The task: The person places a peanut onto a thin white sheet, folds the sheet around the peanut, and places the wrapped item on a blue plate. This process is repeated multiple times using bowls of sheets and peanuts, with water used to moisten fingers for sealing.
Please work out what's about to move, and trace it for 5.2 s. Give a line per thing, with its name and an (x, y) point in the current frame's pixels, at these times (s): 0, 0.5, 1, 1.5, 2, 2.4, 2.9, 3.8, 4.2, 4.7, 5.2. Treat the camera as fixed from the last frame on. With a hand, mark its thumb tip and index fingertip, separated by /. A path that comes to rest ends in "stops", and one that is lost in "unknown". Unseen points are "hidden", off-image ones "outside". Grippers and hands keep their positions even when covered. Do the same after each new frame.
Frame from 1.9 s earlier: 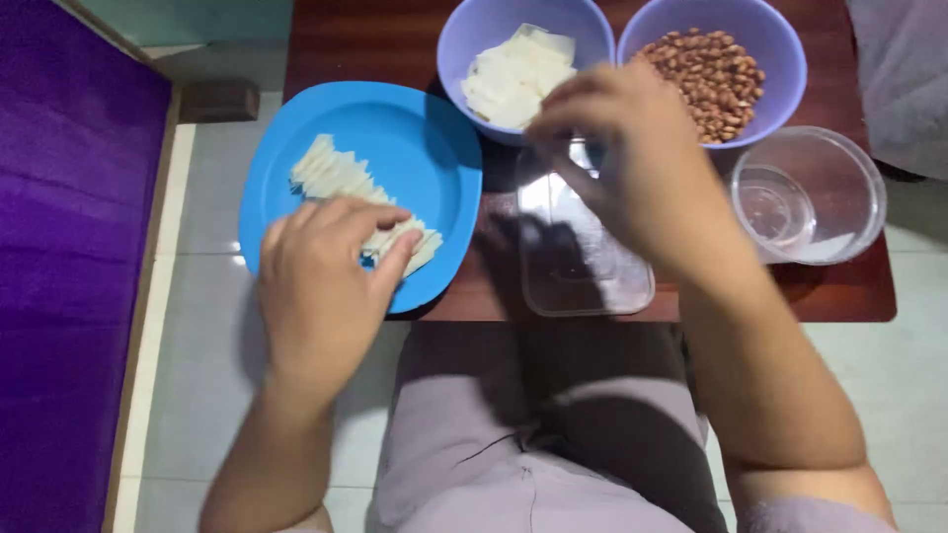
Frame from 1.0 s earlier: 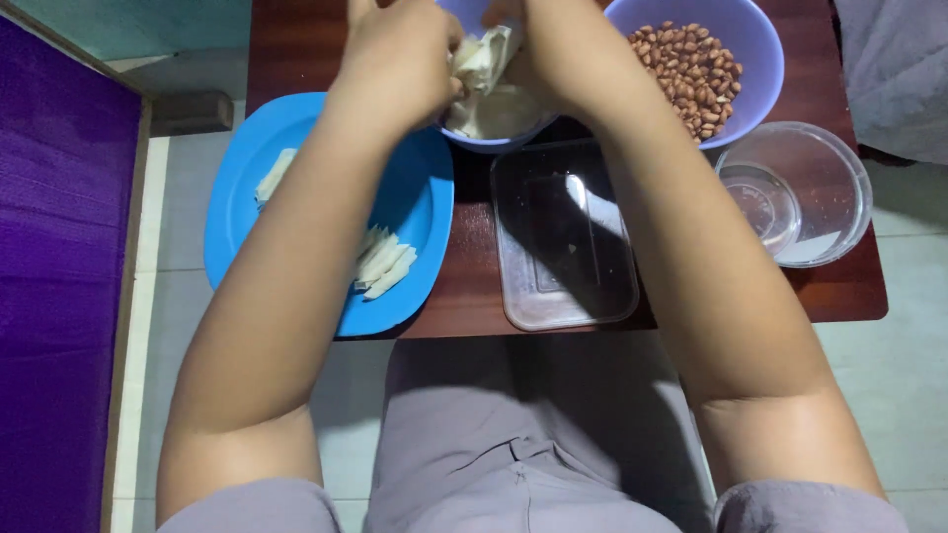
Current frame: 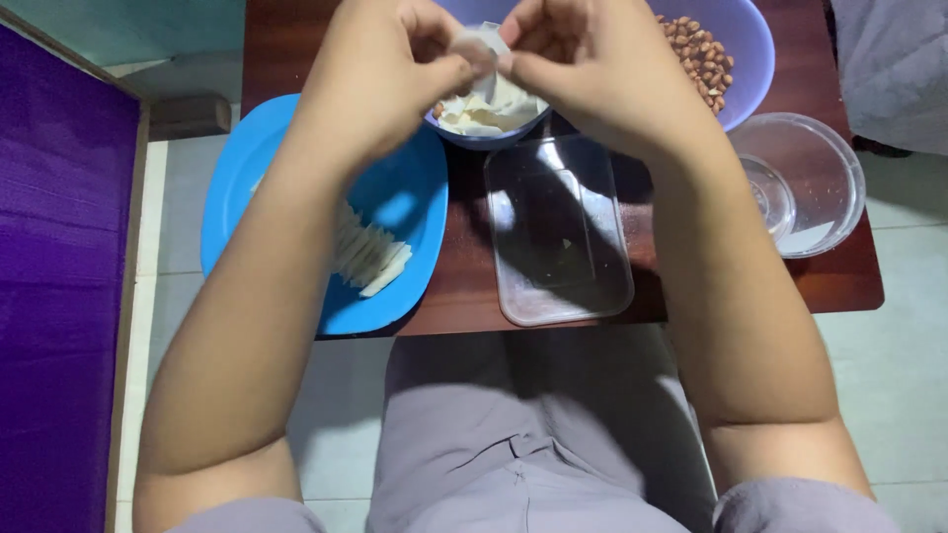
thin white wrapper sheet: (480, 49) (559, 252) (566, 261) (562, 254) (571, 259) (571, 259) (571, 259) (560, 258) stops
left hand: (488, 59)/(473, 75) (532, 260)/(544, 257) (520, 268)/(550, 239) (562, 291)/(564, 268) (644, 87)/(660, 72) (635, 88)/(639, 64) (708, 50)/(699, 40) (557, 293)/(558, 283) (554, 291)/(558, 282) (556, 293)/(558, 276) (558, 279)/(554, 272)
right hand: (503, 64)/(498, 54) (586, 241)/(579, 236) (609, 254)/(589, 247) (575, 280)/(577, 272) (752, 69)/(745, 63) (685, 80)/(665, 83) unknown

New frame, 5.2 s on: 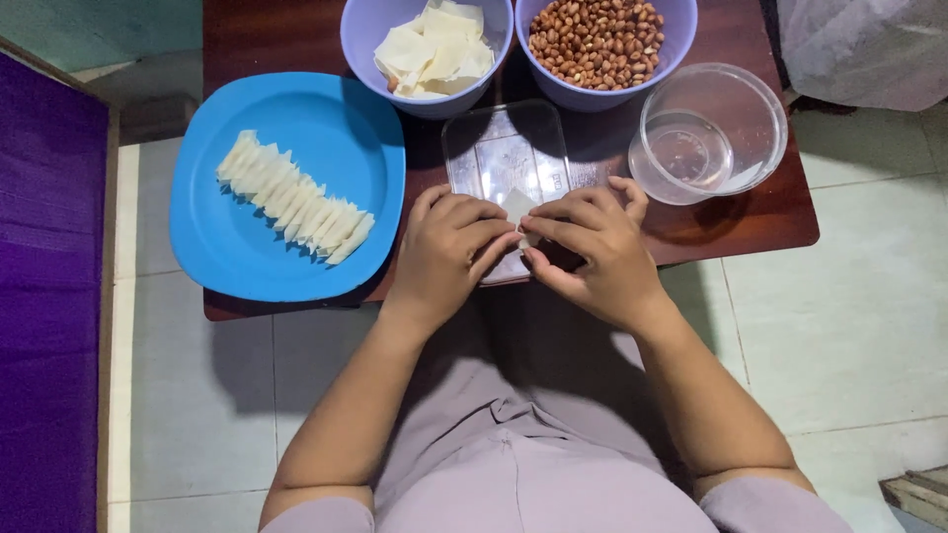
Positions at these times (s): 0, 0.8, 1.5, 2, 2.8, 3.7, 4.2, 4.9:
thin white wrapper sheet: (518, 218) (518, 219) (518, 225) (515, 225) (514, 227) (513, 237) stops

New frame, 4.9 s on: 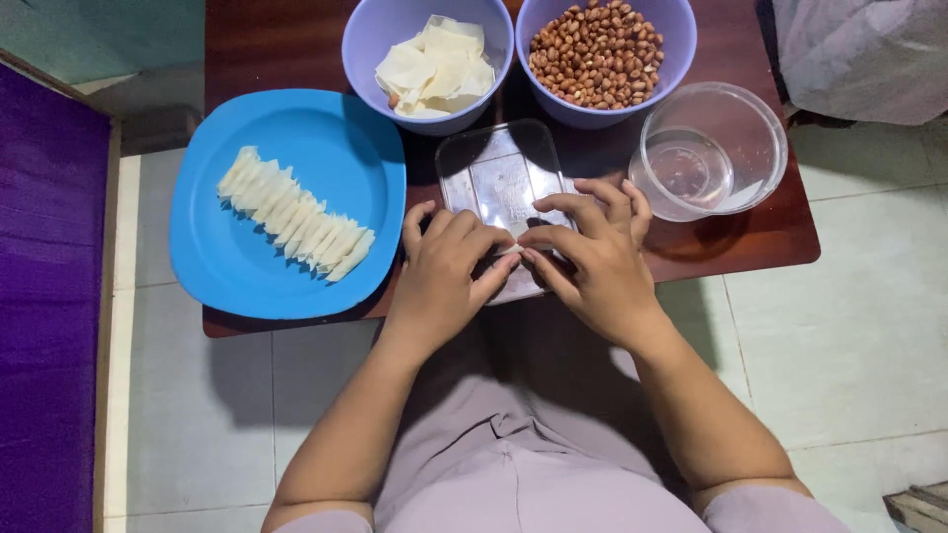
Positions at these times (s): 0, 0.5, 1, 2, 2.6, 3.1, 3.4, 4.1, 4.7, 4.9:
thin white wrapper sheet: (512, 249) (517, 248) (530, 240) (530, 240) (518, 239) (517, 240) (518, 238) (518, 243) stops
right hand: (528, 253)/(526, 246) (527, 252)/(528, 245) (623, 239)/(618, 219) (611, 232)/(591, 198) (548, 248)/(528, 235) (546, 249)/(523, 232) (544, 248)/(531, 236) (524, 258)/(529, 239) (524, 252)/(531, 243) (523, 250)/(531, 242)

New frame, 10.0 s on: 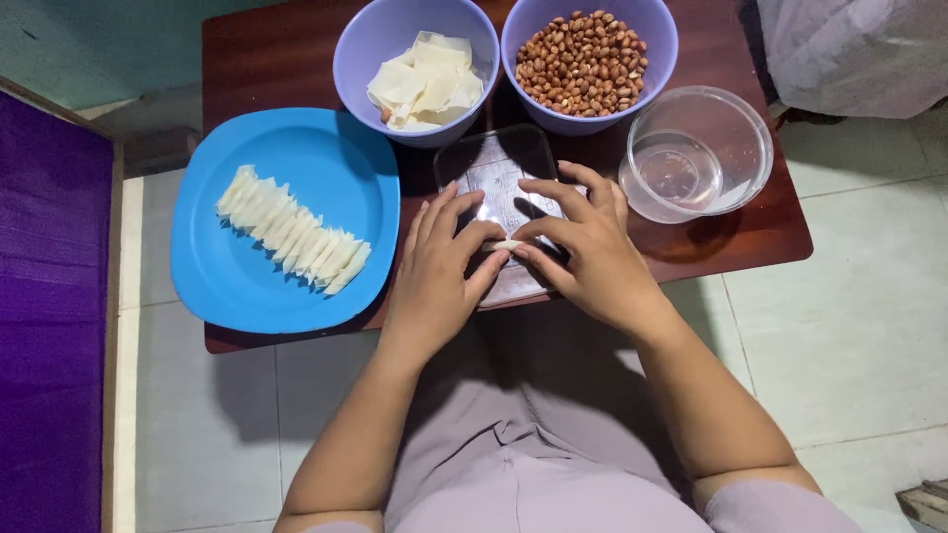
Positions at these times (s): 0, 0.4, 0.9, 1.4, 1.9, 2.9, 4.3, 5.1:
thin white wrapper sheet: (507, 244) (506, 248) (503, 259) (510, 254) (505, 253) (438, 298) (346, 274) (346, 274)
left hand: (510, 255)/(501, 243) (510, 256)/(499, 247) (508, 260)/(497, 255) (510, 263)/(507, 248) (511, 264)/(504, 243) (428, 307)/(425, 294) (311, 270)/(302, 261) (394, 82)/(395, 81)
right hand: (518, 250)/(520, 243) (522, 249)/(521, 244) (516, 262)/(515, 246) (517, 258)/(519, 245) (521, 257)/(517, 247) (445, 301)/(438, 290) (347, 239)/(338, 229) (421, 116)/(413, 82)

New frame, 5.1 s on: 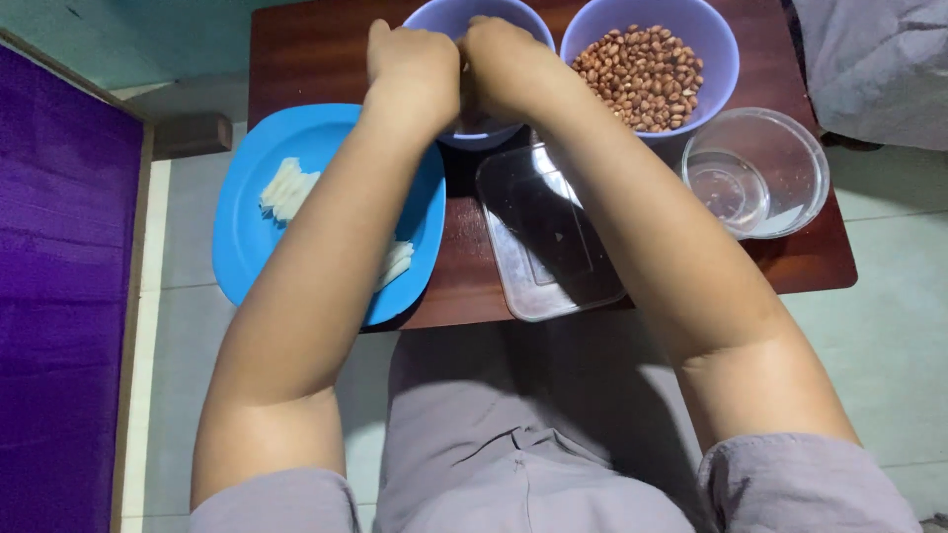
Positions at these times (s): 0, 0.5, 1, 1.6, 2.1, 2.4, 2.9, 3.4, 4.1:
thin white wrapper sheet: hidden (465, 31) (458, 19) (481, 74) (474, 36) (470, 13) (423, 26) (475, 94) (506, 57)
left hand: (443, 84)/(442, 84) (436, 49)/(428, 46) (432, 14)/(434, 11) (419, 74)/(416, 79) (430, 75)/(439, 63) outside (412, 9)/(415, 3) (440, 102)/(448, 69) (436, 47)/(436, 64)
right hand: (470, 121)/(464, 86) (474, 38)/(484, 42) (472, 32)/(466, 23) (485, 99)/(474, 52) (487, 110)/(473, 97) (477, 43)/outside (532, 2)/outside (506, 105)/(474, 59) (536, 23)/(495, 11)

